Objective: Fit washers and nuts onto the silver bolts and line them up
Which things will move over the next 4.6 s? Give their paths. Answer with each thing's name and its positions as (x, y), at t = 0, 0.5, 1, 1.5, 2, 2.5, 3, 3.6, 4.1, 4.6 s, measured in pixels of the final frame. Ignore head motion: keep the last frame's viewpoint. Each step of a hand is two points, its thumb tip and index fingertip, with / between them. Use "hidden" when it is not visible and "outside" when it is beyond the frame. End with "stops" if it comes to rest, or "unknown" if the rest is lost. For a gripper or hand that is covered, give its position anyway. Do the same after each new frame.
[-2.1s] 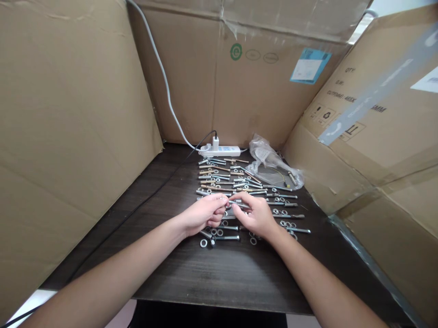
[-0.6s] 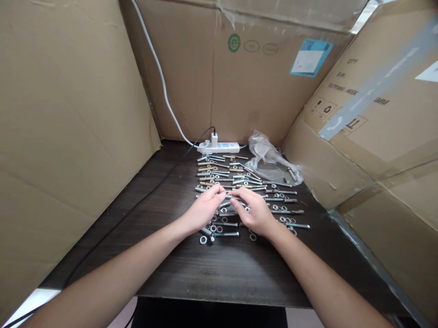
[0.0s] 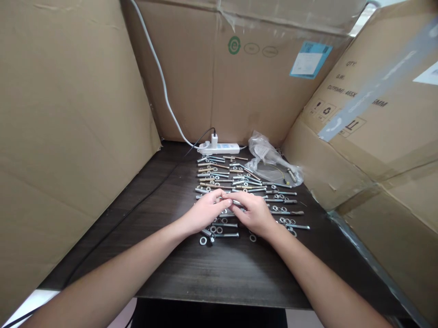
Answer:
silver bolt: (238, 203) (262, 202) (268, 248) (264, 237) (265, 238) (264, 237) (264, 236) (275, 233) (268, 234) (268, 234)
silver bolt sleeve: (231, 200) (236, 202) (250, 241) (252, 234) (253, 245) (250, 234) (254, 236) hidden hidden (246, 235)
left hand: (231, 200)/(228, 206) (231, 201)/(228, 206) (247, 242)/(242, 243) (251, 238)/(243, 236) (251, 248)/(243, 243) (248, 238)/(241, 235) (251, 242)/(246, 239) (273, 265)/(272, 260) (257, 229)/(259, 225) (240, 210)/(239, 216)
right hand: (230, 205)/(224, 199) (261, 207)/(257, 204) (275, 250)/(267, 249) (274, 242)/(263, 238) (275, 242)/(264, 238) (274, 242)/(264, 238) (276, 240)/(270, 238) (285, 236)/(280, 235) (287, 236)/(281, 236) (272, 251)/(265, 252)

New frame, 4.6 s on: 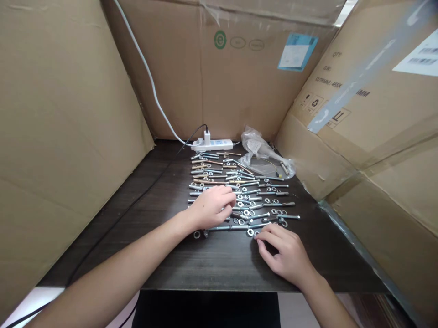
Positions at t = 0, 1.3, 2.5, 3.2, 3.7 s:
clear plastic bag: (265, 156) (260, 153) (258, 152) (255, 153) (255, 153)
left hand: (230, 204)/(230, 210) (217, 201)/(212, 208) (218, 203)/(214, 208) stops
right hand: (262, 241)/(256, 242) (281, 166)/(278, 162) (275, 165)/(276, 165) (268, 154)/(265, 157) (262, 145)/(265, 149)

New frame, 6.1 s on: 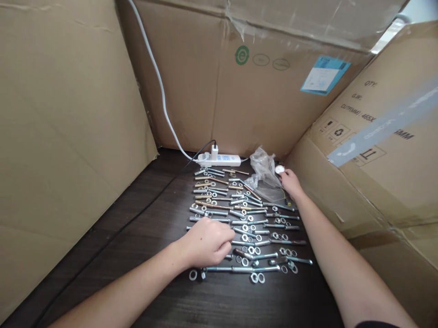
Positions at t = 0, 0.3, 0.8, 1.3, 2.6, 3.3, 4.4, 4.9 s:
gold expansion bolt: hidden hidden hidden (280, 176) (239, 224) (241, 229) (241, 234) (236, 221)
clear plastic bag: (266, 177) (266, 177) (266, 177) (266, 177) (266, 177) (270, 175) (278, 183) (278, 183)
left hand: (226, 242)/(220, 248) (226, 242)/(221, 247) (228, 247)/(223, 252) (226, 242)/(221, 247) (232, 231)/(241, 223) (233, 229)/(237, 226) (235, 232)/(237, 229) (236, 227)/(237, 219)
right hand: (280, 171)/(278, 173) (277, 173)/(278, 174) (274, 179)/(273, 181) (277, 180)/(274, 178) (239, 231)/(234, 225) (264, 181)/(258, 182) (262, 197)/(255, 196) (240, 226)/(232, 226)

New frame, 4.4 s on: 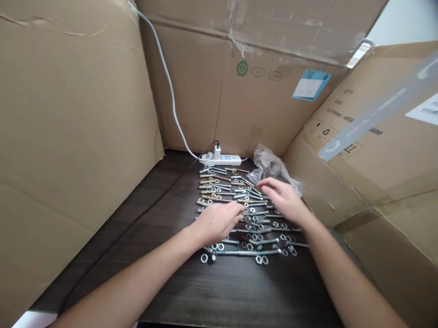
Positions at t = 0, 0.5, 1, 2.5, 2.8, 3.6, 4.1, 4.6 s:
gold expansion bolt: (245, 219) (242, 209) (246, 208) (252, 214) (253, 215) (253, 215) (250, 217) (275, 183)
left hand: (240, 217)/(242, 215) (241, 212)/(241, 207) (236, 208)/(239, 203) (238, 213)/(243, 208) (238, 214)/(242, 209) (238, 215)/(241, 213) stops
right hand: (263, 187)/(256, 187) (244, 211)/(237, 213) (244, 212)/(242, 212) (241, 215)/(243, 211) (241, 215)/(242, 212) (241, 216)/(243, 214) (240, 219)/(240, 216) (273, 186)/(275, 188)

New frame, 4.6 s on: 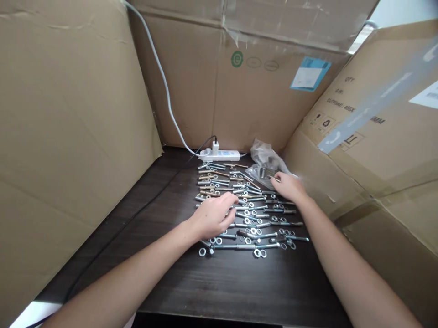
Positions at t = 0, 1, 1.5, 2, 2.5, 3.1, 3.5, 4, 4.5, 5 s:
silver expansion bolt: hidden (270, 170) (240, 202) (240, 206) (242, 210) (243, 209) (244, 207) (245, 208) stops
left hand: (235, 210)/(237, 207) (233, 209)/(237, 208) (235, 208)/(235, 205) (234, 208)/(234, 207) (235, 207)/(230, 214) (234, 206)/(235, 210) (236, 205)/(228, 216) (235, 204)/(238, 205) (235, 205)/(236, 209) (238, 205)/(238, 209)
right hand: (272, 180)/(275, 182) (277, 170)/(276, 179) (246, 205)/(246, 211) (238, 212)/(235, 206) (236, 213)/(235, 208) (237, 213)/(236, 206) (239, 211)/(238, 206) (240, 211)/(239, 206) (241, 213)/(241, 209) (242, 213)/(241, 210)

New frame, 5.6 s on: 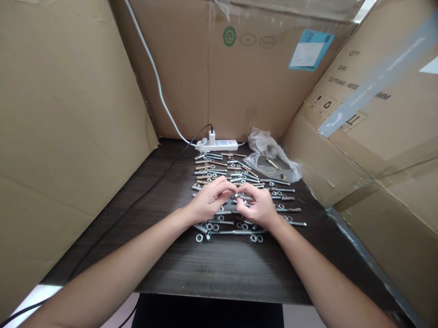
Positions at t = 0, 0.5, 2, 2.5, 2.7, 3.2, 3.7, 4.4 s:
left hand: (231, 193)/(236, 196) (233, 194)/(233, 199) (231, 195)/(228, 201) (230, 195)/(235, 194) (232, 196)/(228, 202) (228, 197)/(236, 197) (231, 197)/(228, 203) (231, 197)/(233, 200)

